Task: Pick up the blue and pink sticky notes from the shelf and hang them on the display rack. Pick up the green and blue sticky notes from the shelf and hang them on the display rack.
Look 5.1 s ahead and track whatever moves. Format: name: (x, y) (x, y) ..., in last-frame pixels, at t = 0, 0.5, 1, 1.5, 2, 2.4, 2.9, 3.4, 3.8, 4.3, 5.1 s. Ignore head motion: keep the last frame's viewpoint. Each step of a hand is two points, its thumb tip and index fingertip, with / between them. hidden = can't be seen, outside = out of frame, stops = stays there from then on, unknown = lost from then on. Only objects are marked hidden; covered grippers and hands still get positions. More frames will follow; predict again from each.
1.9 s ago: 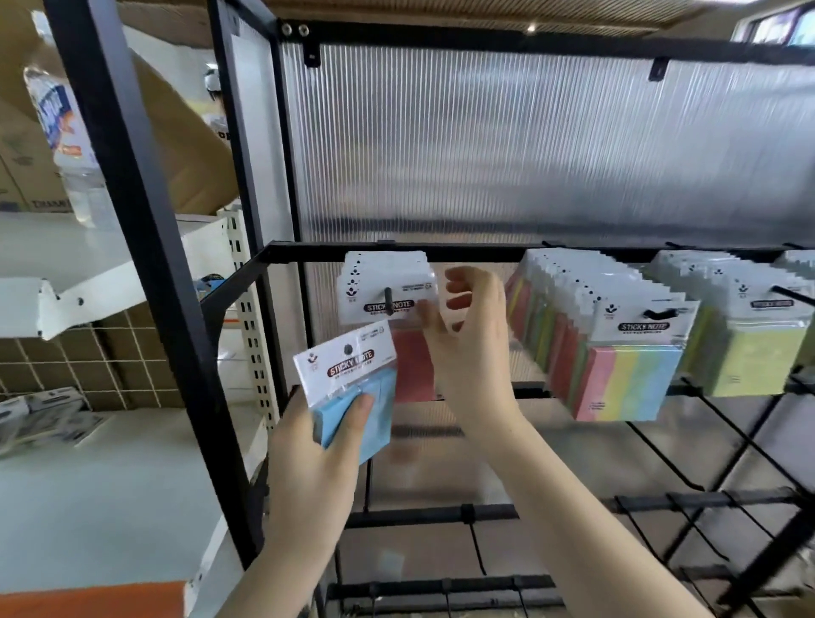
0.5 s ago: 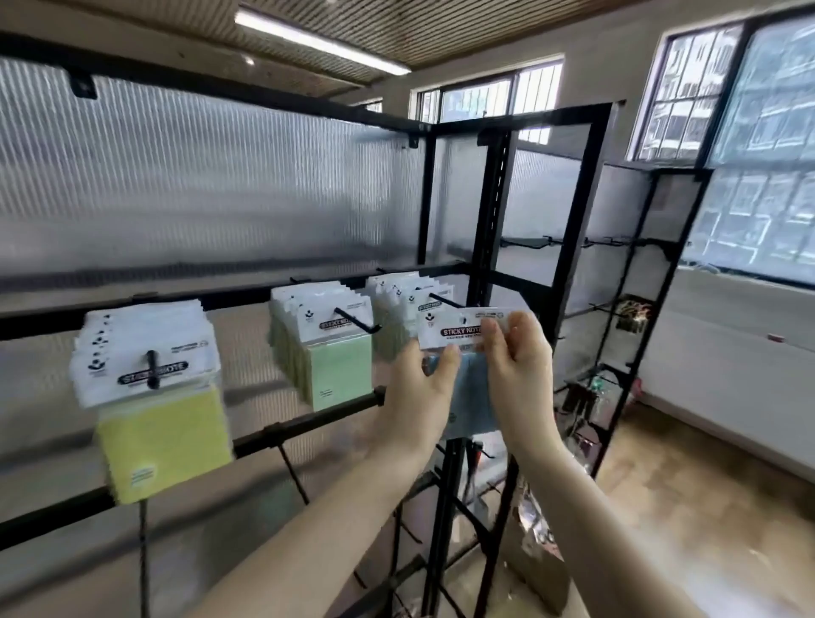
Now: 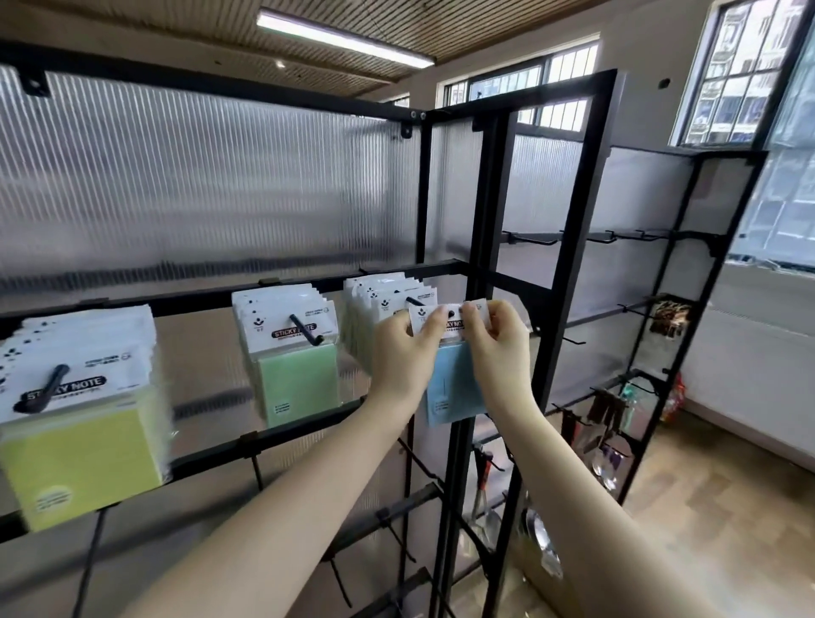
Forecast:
blue sticky note pack: (455, 362) (417, 341) stops
left hand: (444, 301)/(427, 344) (394, 342)/(374, 313) (397, 388)/(387, 395) (238, 542)/(253, 518) unknown
right hand: (465, 303)/(471, 325) (435, 317)/(447, 314) (439, 361)/(442, 369) (300, 479)/(298, 492) outside unknown

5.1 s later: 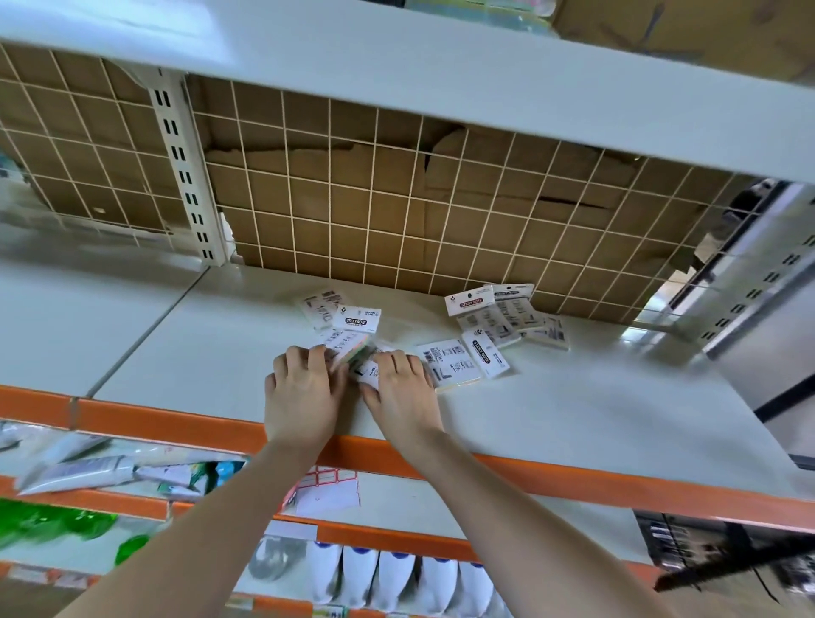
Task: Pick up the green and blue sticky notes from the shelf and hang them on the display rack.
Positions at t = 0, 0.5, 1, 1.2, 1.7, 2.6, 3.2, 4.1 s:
green sticky note pack: (346, 339) (315, 332) (331, 357) (336, 358) (332, 347) (525, 389) outside outside
blue sticky note pack: (374, 366) (370, 364) (403, 363) (412, 380) (427, 367) (576, 419) outside outside
left hand: (336, 373)/(317, 367) (297, 348)/(296, 345) (295, 347)/(300, 354) (303, 352)/(307, 357) (307, 371)/(305, 359) (550, 370)/(552, 380) outside outside
right hand: (363, 379)/(376, 355) (386, 361)/(386, 355) (430, 347)/(422, 356) (445, 349)/(439, 359) (437, 361)/(453, 347) (590, 385)/(594, 384) outside outside

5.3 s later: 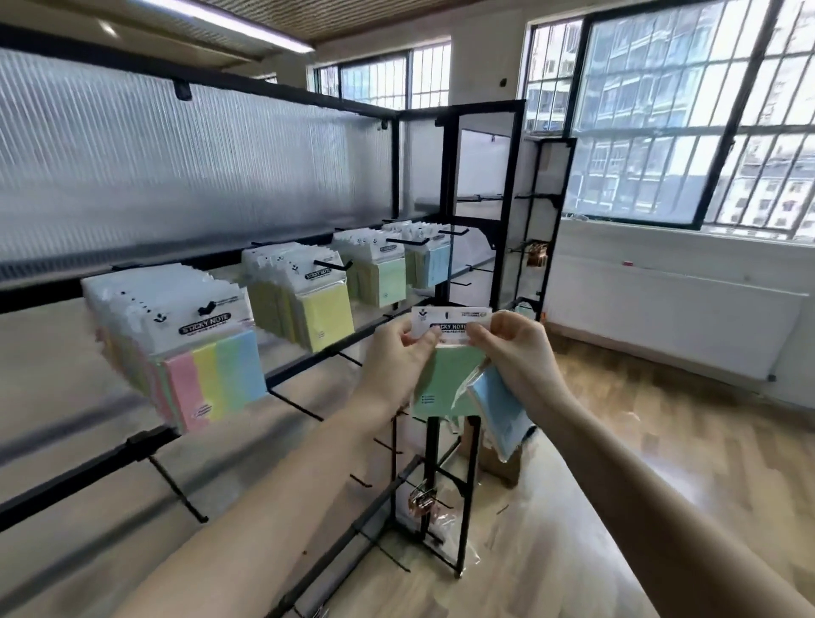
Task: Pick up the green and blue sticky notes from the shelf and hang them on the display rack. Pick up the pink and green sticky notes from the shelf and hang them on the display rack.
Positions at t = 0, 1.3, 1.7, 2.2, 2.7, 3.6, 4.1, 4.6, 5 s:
green sticky note pack: (447, 362) (393, 274) stops
blue sticky note pack: (497, 408) (441, 286) (437, 293) (476, 260) (483, 251) (461, 253) (443, 254) stops
left hand: (440, 323)/(428, 339) (392, 247)/(376, 234) (396, 245)/(395, 225) (463, 244)/(453, 265) (465, 227)/(465, 232) (440, 240)/(424, 232) (425, 245)/(406, 254) (425, 311)/(421, 320) (371, 388)/(369, 392)
right hand: (465, 322)/(472, 342) (413, 241)/(425, 231) (414, 251)/(425, 242) (483, 228)/(487, 224) (472, 226)/(473, 219) (450, 240)/(452, 231) (438, 242)/(432, 247) (442, 301)/(444, 308) (392, 354)/(388, 363)

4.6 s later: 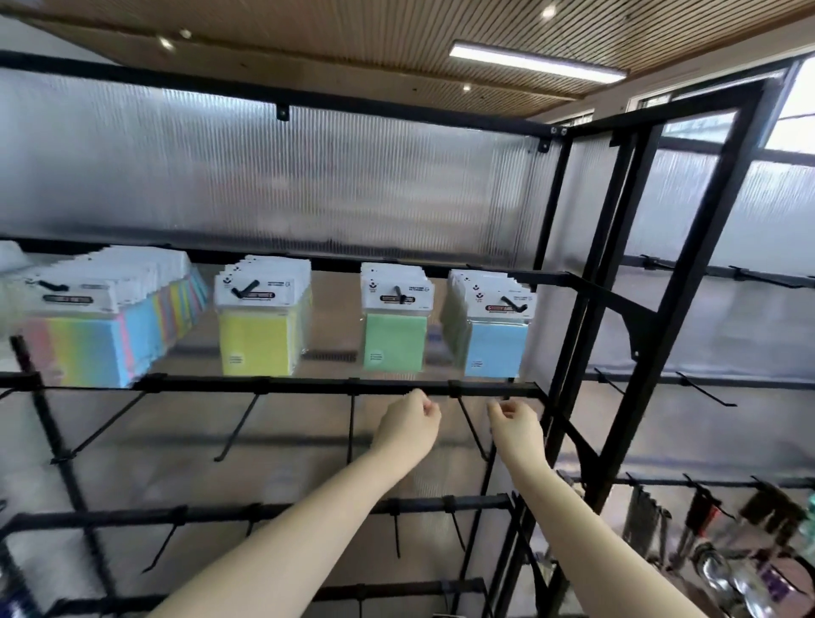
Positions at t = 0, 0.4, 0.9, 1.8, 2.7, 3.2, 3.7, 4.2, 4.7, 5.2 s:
left hand: (433, 400)/(430, 409) (239, 449)/(247, 453) outside outside outside outside outside outside outside outside
right hand: (492, 400)/(490, 411) (304, 426)/(304, 435) outside outside outside outside outside outside outside outside

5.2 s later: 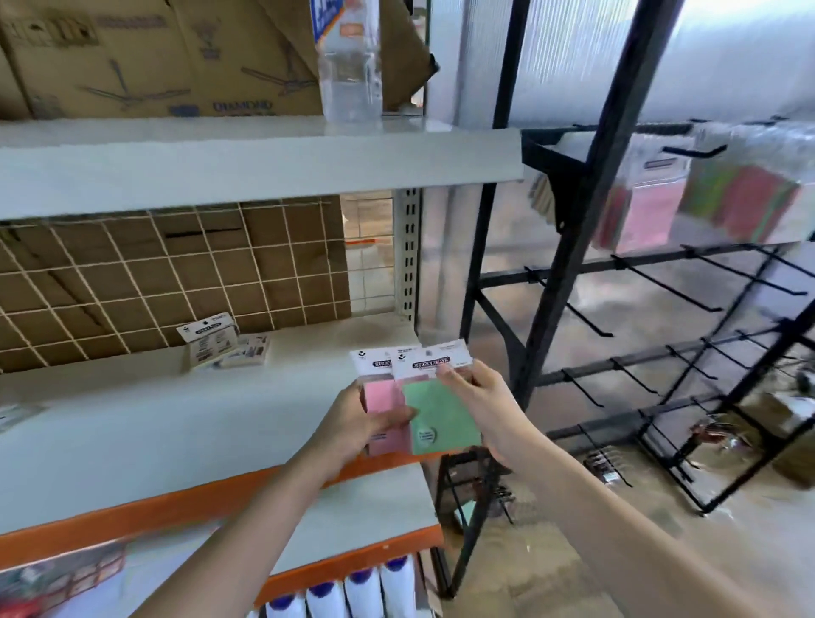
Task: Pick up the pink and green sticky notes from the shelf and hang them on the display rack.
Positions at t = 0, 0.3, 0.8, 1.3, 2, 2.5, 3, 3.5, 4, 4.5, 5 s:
pink sticky note pack: (383, 403) (513, 393) (760, 348) (733, 242) (672, 200) (661, 200) stops
green sticky note pack: (438, 401) (574, 407) outside (752, 281) (687, 241) (670, 239) outside outside outside outside outside
left hand: (410, 414)/(399, 386) (548, 403)/(523, 380) (814, 362)/(763, 318) (730, 204)/(777, 192) (698, 154)/(669, 162) (676, 157)/(652, 144) outside outside outside outside outside
right hand: (434, 363)/(438, 384) (593, 375)/(581, 384) outside (781, 193)/(785, 217) (705, 164)/(713, 176) (709, 163)/(738, 171) outside outside outside outside outside

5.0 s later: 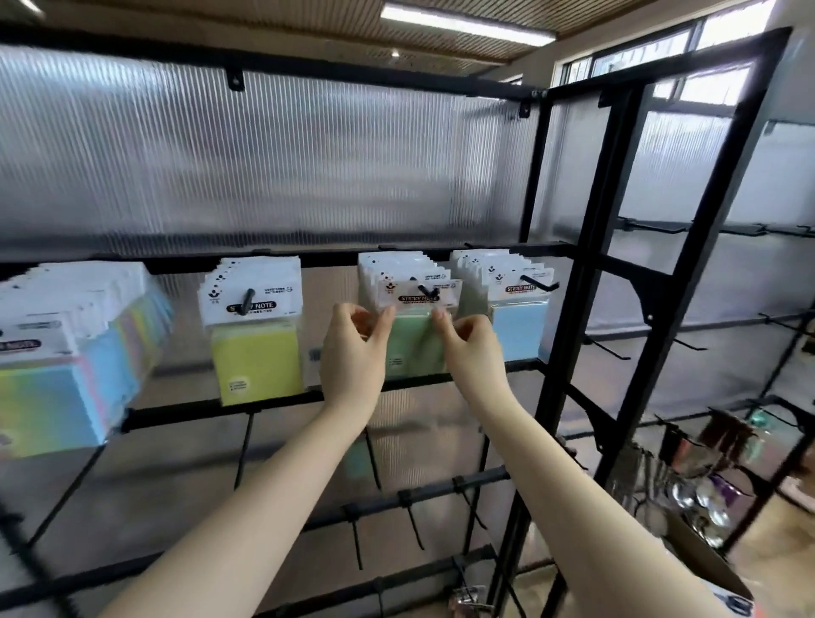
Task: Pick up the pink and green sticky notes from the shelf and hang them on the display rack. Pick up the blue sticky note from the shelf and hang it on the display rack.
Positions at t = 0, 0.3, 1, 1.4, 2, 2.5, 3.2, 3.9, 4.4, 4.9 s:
left hand: (391, 305)/(369, 317) (353, 394)/(351, 400) outside unknown
right hand: (436, 305)/(448, 327) (435, 362)/(449, 371) outside unknown

